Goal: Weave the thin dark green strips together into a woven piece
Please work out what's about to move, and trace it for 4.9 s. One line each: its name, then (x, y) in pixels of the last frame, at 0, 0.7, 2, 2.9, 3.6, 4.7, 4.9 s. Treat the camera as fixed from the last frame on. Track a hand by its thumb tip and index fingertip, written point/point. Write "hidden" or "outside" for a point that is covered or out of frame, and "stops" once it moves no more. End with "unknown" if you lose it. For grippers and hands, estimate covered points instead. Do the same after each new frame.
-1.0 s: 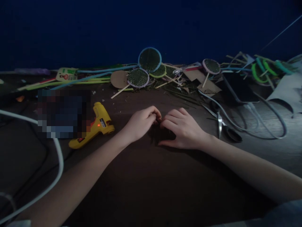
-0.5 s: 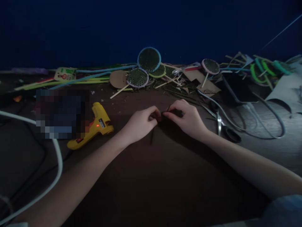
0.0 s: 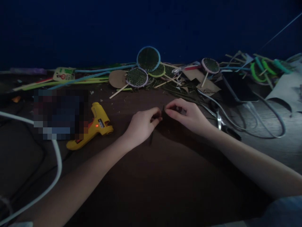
left hand: (160, 119)/(161, 120) (160, 118)/(159, 119) (155, 119)/(160, 120) (157, 120)/(164, 121) (153, 121)/(160, 117) (160, 118)/(161, 120) (160, 118)/(161, 120)
right hand: (167, 114)/(165, 114) (171, 122)/(168, 124) (165, 116)/(161, 118) (167, 121)/(167, 122) (170, 114)/(167, 116) (165, 120)/(168, 120) (167, 122)/(168, 121)

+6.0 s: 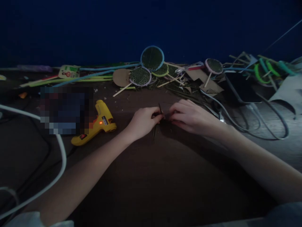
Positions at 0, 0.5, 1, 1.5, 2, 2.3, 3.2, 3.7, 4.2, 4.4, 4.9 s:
left hand: (162, 116)/(163, 118) (163, 116)/(164, 118) (162, 116)/(162, 120) (162, 115)/(161, 120) (160, 119)/(163, 118) (162, 119)/(163, 118) (157, 119)/(164, 118) (155, 118)/(162, 117) stops
right hand: (173, 120)/(171, 122) (174, 117)/(171, 120) (172, 115)/(167, 119) (168, 113)/(166, 116) (166, 112)/(165, 112) (166, 113)/(167, 113) (170, 116)/(172, 117) (168, 119)/(168, 119) (168, 119)/(168, 119) (168, 118)/(168, 119) (170, 130)/(170, 121)

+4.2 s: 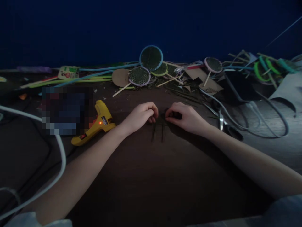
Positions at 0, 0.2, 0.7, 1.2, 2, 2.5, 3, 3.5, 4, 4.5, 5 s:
left hand: (152, 116)/(156, 116) (152, 116)/(157, 117) (152, 117)/(159, 119) (152, 117)/(159, 120) (151, 117)/(158, 118) (149, 114)/(156, 115) (155, 117)/(159, 118) (157, 123)/(157, 119) (158, 123)/(157, 120) (154, 121)/(158, 120) (158, 121)/(157, 120)
right hand: (167, 118)/(167, 119) (167, 118)/(167, 119) (170, 129)/(169, 120) (169, 122)/(170, 123) (165, 138)/(165, 130) (163, 124)/(165, 121) (163, 124)/(165, 121) (164, 126)/(163, 119) (169, 118)/(168, 119) (174, 119)/(168, 121) (179, 112)/(177, 112)

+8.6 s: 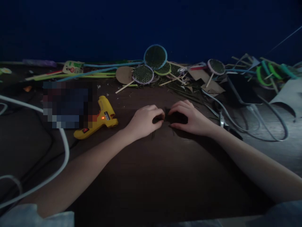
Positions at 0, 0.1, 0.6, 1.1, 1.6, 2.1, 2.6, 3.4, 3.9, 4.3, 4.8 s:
left hand: (161, 120)/(162, 120) (159, 120)/(162, 120) (158, 121)/(161, 118) (157, 121)/(161, 117) (155, 119)/(161, 117) (154, 119)/(161, 117) (154, 119)/(162, 118) (155, 119)/(160, 117) (153, 119)/(160, 120) (153, 119)/(159, 119) (161, 120)/(162, 119)
right hand: (171, 125)/(169, 117) (170, 125)/(169, 116) (167, 125)/(168, 116) (166, 124)/(167, 116) (165, 122)/(166, 117) (167, 120)/(166, 118) (169, 118)/(167, 117) (167, 118)/(161, 109) (168, 116)/(163, 111) (168, 117)/(165, 115) (173, 117)/(167, 116)

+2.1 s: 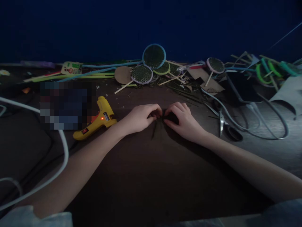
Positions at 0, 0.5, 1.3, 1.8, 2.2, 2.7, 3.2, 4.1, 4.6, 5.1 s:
left hand: (154, 119)/(160, 117) (154, 119)/(161, 117) (154, 119)/(159, 117) (153, 119)/(160, 120) (152, 119)/(158, 119) (160, 120)/(161, 118) (160, 119)/(160, 119) (160, 119)/(161, 118) (161, 119)/(161, 118) (158, 120)/(158, 117)
right hand: (166, 120)/(166, 117) (169, 117)/(166, 116) (167, 118)/(160, 109) (167, 116)/(162, 111) (168, 117)/(164, 115) (173, 117)/(166, 116) (178, 121)/(171, 118) (172, 119)/(168, 120) (170, 114)/(165, 115) (166, 114)/(163, 113)

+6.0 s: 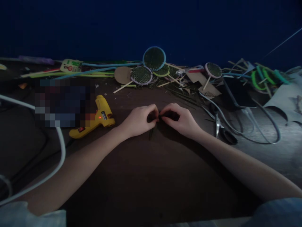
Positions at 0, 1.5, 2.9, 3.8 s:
right hand: (165, 118)/(161, 117) (165, 116)/(163, 116) (167, 114)/(165, 113) (171, 111)/(169, 109)

